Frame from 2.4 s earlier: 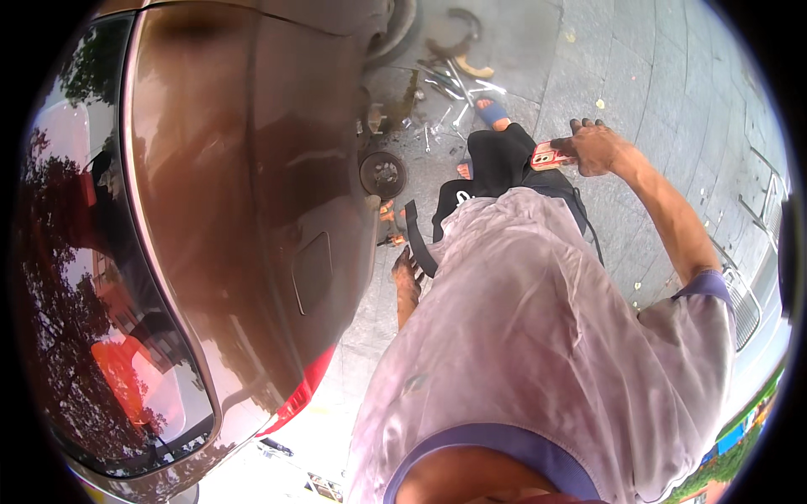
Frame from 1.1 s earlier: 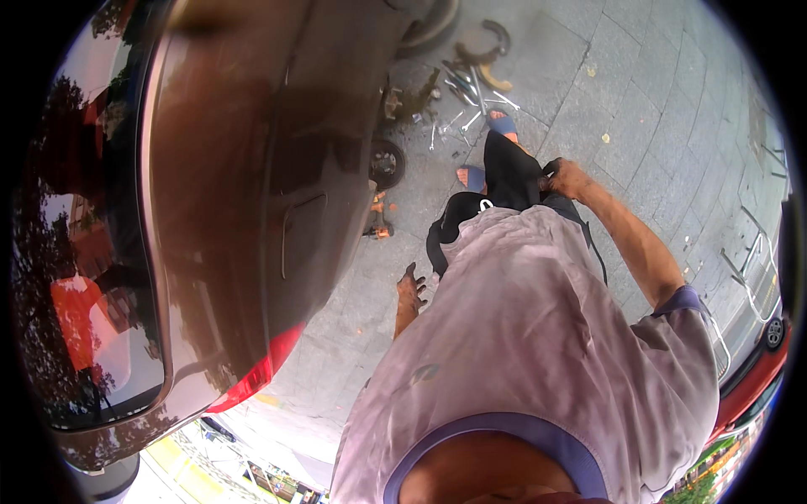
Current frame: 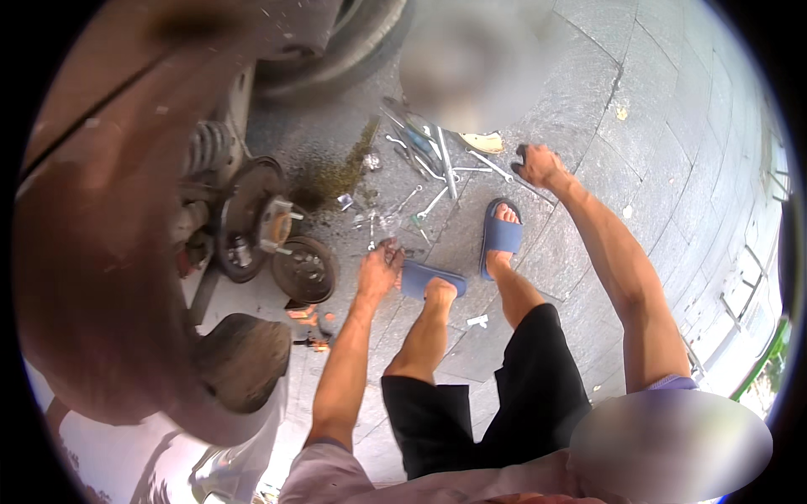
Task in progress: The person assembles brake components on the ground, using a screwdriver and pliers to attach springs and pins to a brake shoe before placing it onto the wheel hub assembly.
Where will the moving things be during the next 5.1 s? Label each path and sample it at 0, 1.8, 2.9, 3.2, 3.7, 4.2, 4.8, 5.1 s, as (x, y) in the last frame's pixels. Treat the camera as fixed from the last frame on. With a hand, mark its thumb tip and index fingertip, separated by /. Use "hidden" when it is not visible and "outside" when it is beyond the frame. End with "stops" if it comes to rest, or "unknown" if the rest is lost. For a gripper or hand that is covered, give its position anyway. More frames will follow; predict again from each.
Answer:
plain curved brake shoe: hidden (375, 280) (461, 248) (455, 257) (438, 260) (434, 236) (405, 255) (414, 248)
brake shoe with lever: hidden (333, 254) (389, 204) (390, 208) (369, 227) (360, 238) (363, 245) (365, 250)
brake adjuster strut with spring: hidden hidden (455, 174) (460, 183) (437, 183) (419, 183) (414, 203) (423, 200)
silver combination wrench: (435, 202) hidden (441, 200) (453, 186) (466, 225) (474, 236) stops
left hand: (399, 251)/(390, 240) (362, 300)/(356, 298) (439, 234)/(428, 209) (449, 206)/(438, 184) (452, 243)/(454, 225) (404, 261)/(402, 249) (401, 204)/(391, 181) (415, 204)/(413, 191)
right hand: (515, 166)/(522, 157) (420, 230)/(408, 232) (478, 206)/(478, 205) (477, 215)/(476, 215) (463, 206)/(457, 211) (450, 186)/(442, 194) (481, 225)/(478, 215) (465, 229)/(470, 221)

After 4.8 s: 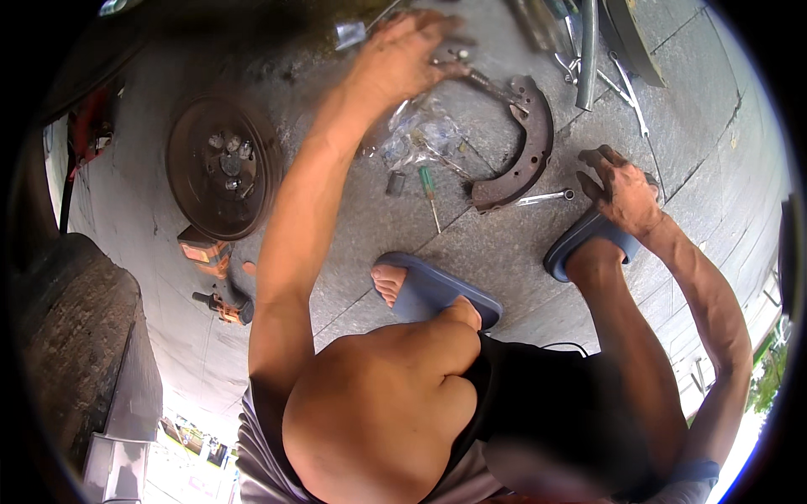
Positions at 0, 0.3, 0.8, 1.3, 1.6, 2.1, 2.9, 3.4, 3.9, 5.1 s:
plain curved brake shoe: (533, 149) (534, 144) (530, 140) (549, 110) (546, 121) (543, 127) (539, 137) (531, 116) (540, 118) (516, 93)
brake shoe with lever: (388, 59) (386, 54) (372, 61) (395, 174) (403, 199) (416, 209) (392, 142) (398, 137) (418, 211) (429, 225)
brake adjuster strut with spring: (485, 84) (496, 92) (495, 89) (487, 99) (483, 104) (475, 114) (455, 115) (451, 115) (465, 110) (456, 109)
silver combination wrench: (545, 198) (545, 198) (519, 198) (546, 195) (581, 160) (601, 156) stops
left hand: (458, 75)/(456, 26) (479, 92)/(483, 69) (475, 94)/(470, 72) (476, 94)/(455, 77) (464, 118)/(449, 100) (472, 131)/(453, 107) (406, 149)/(380, 122) (415, 138)/(385, 109) (458, 125)/(450, 91) (458, 125)/(443, 117)
right hand: (586, 179)/(583, 160) (555, 176)/(558, 165) (557, 209)/(544, 182) (588, 192)/(578, 174) (617, 170)/(607, 144) (584, 21)/(579, 13) (372, 68)/(366, 53) (548, 11)/outside (559, 5)/outside (541, 6)/(555, 4)

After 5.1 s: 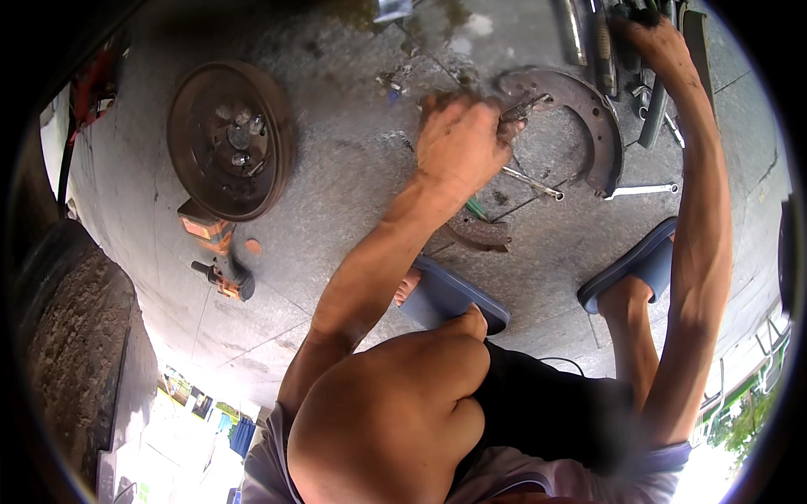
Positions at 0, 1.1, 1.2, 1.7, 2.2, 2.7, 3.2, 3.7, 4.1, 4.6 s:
plain curved brake shoe: (589, 111) (606, 117) (606, 117) (611, 119) (610, 120) (612, 122) (608, 118) stops
brake shoe with lever: (467, 231) (467, 221) (465, 221) (467, 215) (463, 211) (459, 199) (458, 207) stops
blue-handled screwdriver: hidden (560, 198) (558, 192) (557, 193) (560, 187) (559, 195) (556, 185) (559, 184) (568, 179) (574, 181)
left hand: (520, 130)/(503, 115) (530, 130)/(532, 59) (528, 131)/(533, 58) (534, 132)/(543, 68) stops
right hand: (632, 23)/(644, 24) (547, 207)/(556, 216) (546, 201)/(553, 214) (541, 199)/(542, 213) (555, 183)/(547, 215) (570, 175)/(539, 203) (566, 175)/(546, 213) (562, 182)/(551, 215) (568, 178)/(566, 199) (570, 177)/(569, 201)

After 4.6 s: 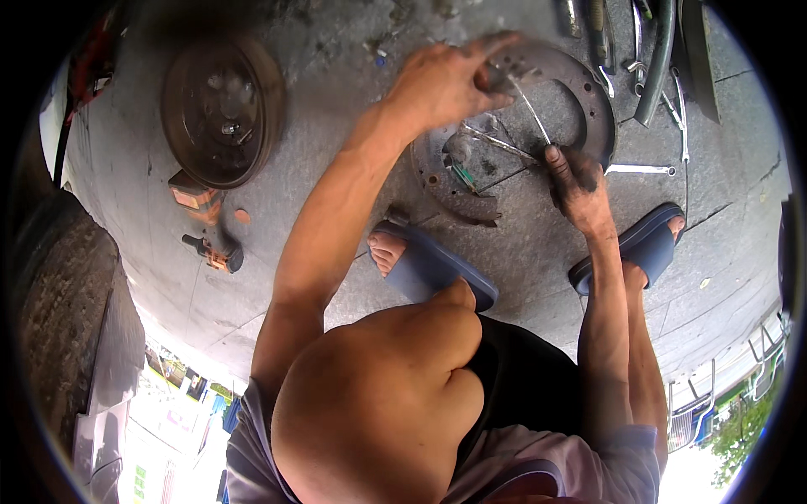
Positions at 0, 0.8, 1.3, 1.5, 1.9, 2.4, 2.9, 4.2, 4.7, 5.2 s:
plain curved brake shoe: (583, 83) (586, 82) (585, 77) (576, 57) (587, 59) (595, 56) (602, 66) (554, 60) (559, 56) (554, 53)
brake shoe with lever: (431, 174) (444, 184) (459, 188) (453, 179) (465, 178) (470, 186) (489, 203) stops
brake adjuster strut with spring: (498, 78) hidden hidden hidden hidden hidden (483, 136) stops
blue-handled screwdriver: (551, 149) (556, 152) (553, 156) (526, 129) (532, 132) (553, 183) (586, 182) (575, 175) (581, 200) (576, 209)
left hand: (510, 106)/(516, 39) (510, 112)/(503, 44) (513, 114)/(502, 48) (503, 120)/(492, 44) (508, 114)/(497, 38) (503, 114)/(486, 36) (569, 50)/(557, 22) (556, 85)/(532, 49) (556, 84)/(523, 42) (558, 80)/(531, 42)
right hand: (547, 145)/(548, 172) (546, 145)/(530, 173) (540, 150)/(514, 151) (522, 140)/(502, 144) (529, 138)/(508, 141) (535, 135)/(511, 143) (545, 137)/(523, 144) (534, 156)/(503, 159) (520, 151)/(496, 158) (521, 154)/(509, 161)

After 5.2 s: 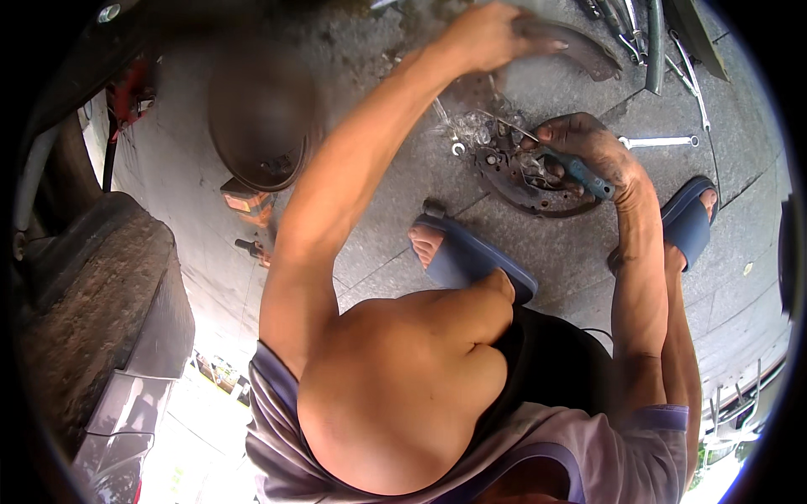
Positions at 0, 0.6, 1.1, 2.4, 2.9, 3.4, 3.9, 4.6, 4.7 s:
plain curved brake shoe: (549, 35) (532, 14) outside outside stops
brake shoe with lever: (511, 189) (511, 189) (511, 189) (502, 207) (486, 218) (440, 224) (414, 232) (260, 305) (260, 307)
brake adjuster strut with spring: (501, 130) (501, 130) (501, 130) (487, 128) (479, 133) (455, 133) (434, 126) (344, 184) (342, 186)
blue-handled screwdriver: (570, 164) (539, 143) (557, 151) (604, 163) stops
left hand: (561, 62)/(534, 31) (550, 27)/(527, 6) (517, 0)/outside (496, 176)/(482, 147) (488, 180)/(480, 149) (468, 160)/(459, 128) (441, 150)/(435, 121) (340, 160)/(350, 111) (339, 160)/(348, 111)
right hand: (539, 137)/(531, 147) (562, 160)/(542, 138) (582, 168)/(572, 149) (517, 176)/(530, 161) (502, 175)/(515, 169) (475, 168)/(482, 167) (480, 126)/(453, 109) (415, 150)/(396, 123) (413, 149)/(393, 123)

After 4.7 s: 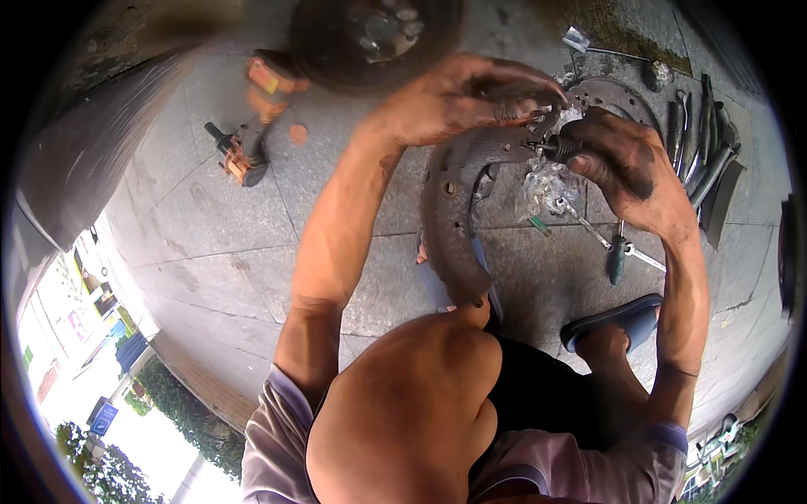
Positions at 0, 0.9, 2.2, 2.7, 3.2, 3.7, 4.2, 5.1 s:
brake shoe with lever: (448, 195) (460, 181) (480, 179) (391, 201) (410, 158) (421, 155) (400, 161) (420, 176)
brake adjuster strut with spring: (555, 149) (547, 111) (519, 134) (489, 108) (477, 86) (473, 91) (477, 89) (526, 112)
left hand: (536, 122)/(556, 97) (521, 94)/(531, 62) (491, 195)/(513, 137) (431, 147)/(436, 114) (433, 117)/(442, 97) (442, 105)/(441, 89) (419, 107)/(420, 89) (439, 122)/(441, 96)
right hand: (573, 164)/(567, 134) (562, 122)/(557, 89) (538, 149)/(548, 142) (497, 123)/(507, 113) (490, 120)/(495, 106) (477, 121)/(483, 107) (488, 115)/(488, 100) (503, 170)/(504, 142)

